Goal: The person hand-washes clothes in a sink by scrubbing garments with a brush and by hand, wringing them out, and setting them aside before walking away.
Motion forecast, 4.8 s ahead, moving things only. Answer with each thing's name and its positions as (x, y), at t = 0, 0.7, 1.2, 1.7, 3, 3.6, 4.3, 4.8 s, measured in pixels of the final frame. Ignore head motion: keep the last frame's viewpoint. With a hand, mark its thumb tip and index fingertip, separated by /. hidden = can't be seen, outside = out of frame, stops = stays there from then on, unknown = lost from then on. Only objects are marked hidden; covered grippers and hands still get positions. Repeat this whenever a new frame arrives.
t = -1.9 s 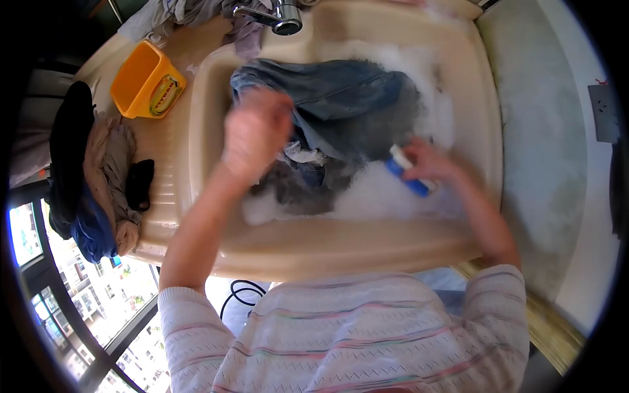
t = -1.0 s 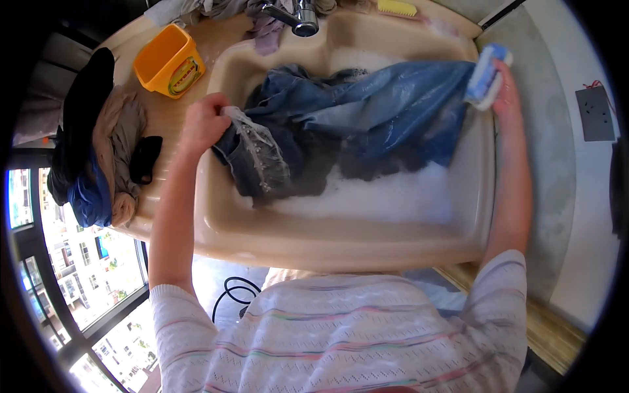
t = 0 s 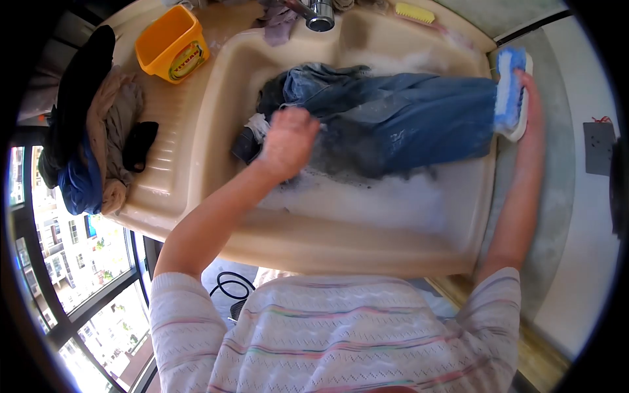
blue denim jeans: (374, 120) (338, 128) (354, 130) (354, 135) (338, 132) (359, 142) (369, 111) (375, 125)
blue and white scrub brush: (511, 93) (326, 162) (309, 161) (422, 132) (422, 133) (467, 133) (335, 122) (332, 120)
left hand: (305, 141)/(313, 127) (290, 200)/(300, 202) (290, 198)/(299, 201) (342, 145)/(350, 131) (274, 76)/(270, 72) (288, 189)/(288, 186) (327, 144)/(323, 128) (305, 151)/(316, 137)
right hand: (519, 70)/(506, 71) (330, 173)/(320, 146) (315, 180)/(306, 154) (418, 124)/(433, 105) (417, 125)/(420, 122) (473, 116)/(465, 119) (328, 136)/(348, 108) (331, 132)/(351, 104)

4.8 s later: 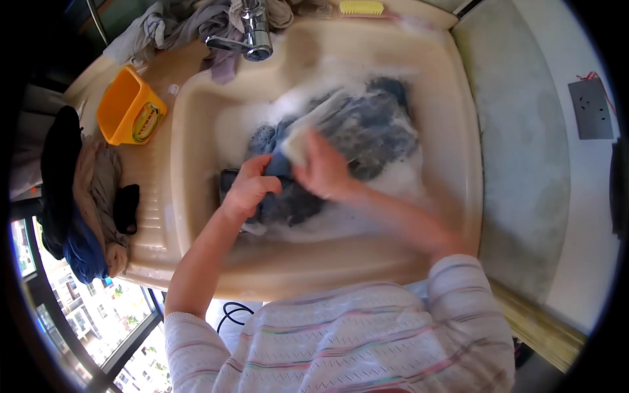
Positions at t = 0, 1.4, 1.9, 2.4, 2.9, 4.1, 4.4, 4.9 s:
blue denim jeans: (339, 142) (335, 135) (327, 137) (296, 175) (298, 171) (288, 186) stops
blue and white scrub brush: (295, 147) (267, 149) (266, 159) (311, 152) (360, 132) (237, 118) (172, 59) (182, 54)
left hand: (274, 186)/(283, 168) (271, 170)/(266, 153) (259, 186)/(265, 167) (253, 201)/(262, 181) (242, 203)/(249, 184) (90, 101)/(106, 97) (86, 92)/(90, 87) (136, 128)/(128, 91)
right hand: (296, 160)/(310, 127) (270, 163)/(275, 126) (275, 167)/(274, 130) (303, 145)/(306, 112) (349, 125)/(353, 103) (207, 128)/(205, 77) (167, 72)/(162, 47) (194, 101)/(185, 90)

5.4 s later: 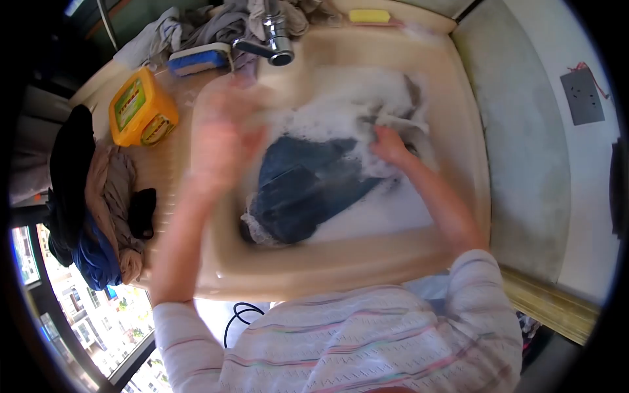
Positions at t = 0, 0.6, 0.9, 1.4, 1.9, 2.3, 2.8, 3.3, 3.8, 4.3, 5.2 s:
blue denim jeans: (310, 185) (322, 184) (341, 178) (330, 182) (337, 178) (336, 164) (330, 173) (332, 163) (345, 152) (351, 145) (348, 142)
left hand: (261, 126)/(261, 89) (339, 120)/(348, 122) (347, 129)/(346, 134) (342, 173)/(344, 155) (343, 133)/(351, 132) (323, 199)/(318, 147) (313, 155)/(313, 150) (298, 156)/(296, 134) (306, 161)/(305, 153) (311, 180)/(304, 145) (295, 152)/(285, 153)
right hand: (373, 140)/(378, 130) (345, 147)/(352, 148) (353, 121)/(354, 125) (375, 160)/(373, 145) (343, 126)/(349, 126) (367, 155)/(372, 129) (343, 147)/(351, 149) (365, 130)/(373, 125) (339, 202)/(339, 173) (392, 131)/(396, 123) (378, 153)/(377, 142)

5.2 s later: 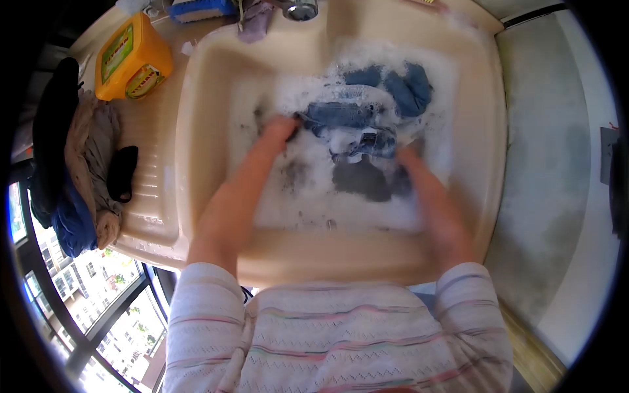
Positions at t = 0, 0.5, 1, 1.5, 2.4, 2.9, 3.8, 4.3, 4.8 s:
blue denim jeans: (359, 120) (355, 120) (357, 154) (352, 150) (352, 139) (357, 141) (358, 148) (360, 158) (358, 155)
left hand: (299, 122)/(288, 120) (315, 176)/(310, 165) (298, 189)/(298, 169) (292, 147)/(300, 126) (345, 140)/(347, 124) (354, 159)/(359, 121) (352, 154)/(359, 130) (353, 171)/(368, 148) (360, 185)/(381, 158)
right hand: (390, 139)/(391, 127) (396, 141)/(387, 134) (432, 179)/(421, 165) (413, 169)/(401, 160) (355, 164)/(350, 151) (368, 157)/(363, 145) (365, 166)/(368, 154) (370, 176)/(367, 164) (378, 177)/(373, 167)

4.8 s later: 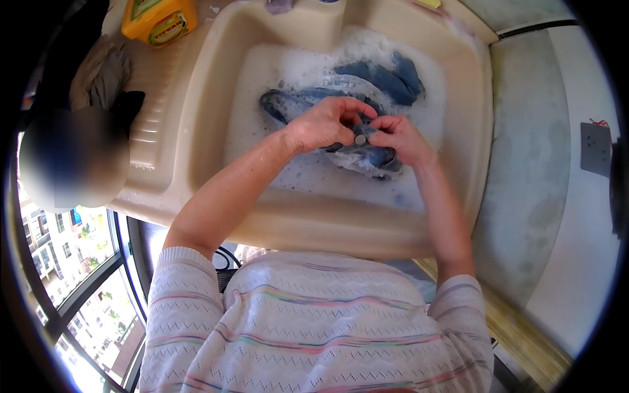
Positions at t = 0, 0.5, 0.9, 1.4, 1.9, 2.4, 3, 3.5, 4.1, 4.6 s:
blue denim jeans: (354, 118) (362, 115) (350, 136) (353, 122) (380, 106) (380, 124) (347, 111) (335, 127) (421, 157) (365, 137)
left hand: (354, 142)/(374, 122) (358, 154)/(377, 133) (281, 113)/(283, 95) (277, 107)/(280, 104) outside (194, 10)/outside (282, 105)/(279, 99) (281, 94)/(280, 85) (223, 150)/(255, 134) (346, 67)/(345, 53)
right hand: (370, 140)/(366, 132) (366, 140)/(367, 150) (407, 162)/(417, 163) (399, 153)/(403, 147) (585, 114)/(580, 100) (579, 128)/(574, 115) (399, 121)/(400, 105) (392, 116)/(397, 108) (565, 92)/(558, 76) (413, 70)/(402, 30)

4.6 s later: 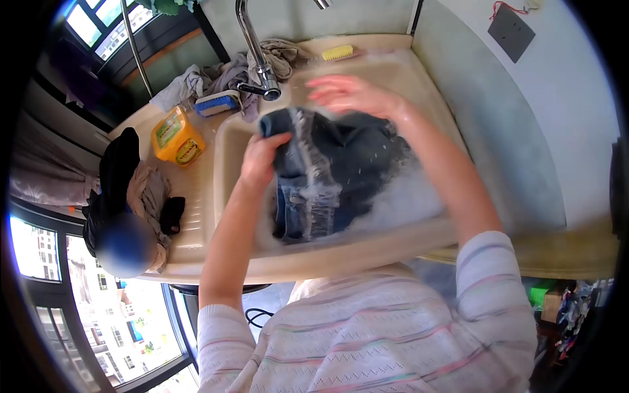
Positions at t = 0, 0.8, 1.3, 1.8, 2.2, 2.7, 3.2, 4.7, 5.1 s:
blue denim jeans: (329, 169) (320, 183) (323, 174) (331, 174) (335, 176) (336, 181) stops
left hand: (292, 133)/(291, 125) (299, 160)/(297, 136) (305, 129)/(316, 132) (300, 143)/(311, 146) (302, 147)/(314, 147) (314, 147)/(322, 148) (329, 156)/(321, 151) (311, 162)/(313, 152) (331, 150)/(327, 146)
right hand: (331, 111)/(313, 92) (375, 138)/(375, 131) (331, 145)/(338, 144) (363, 123)/(369, 125) (301, 171)/(307, 163) (324, 139)/(333, 141) (355, 154)/(361, 145) (300, 171)/(305, 167) (360, 132)/(364, 133)

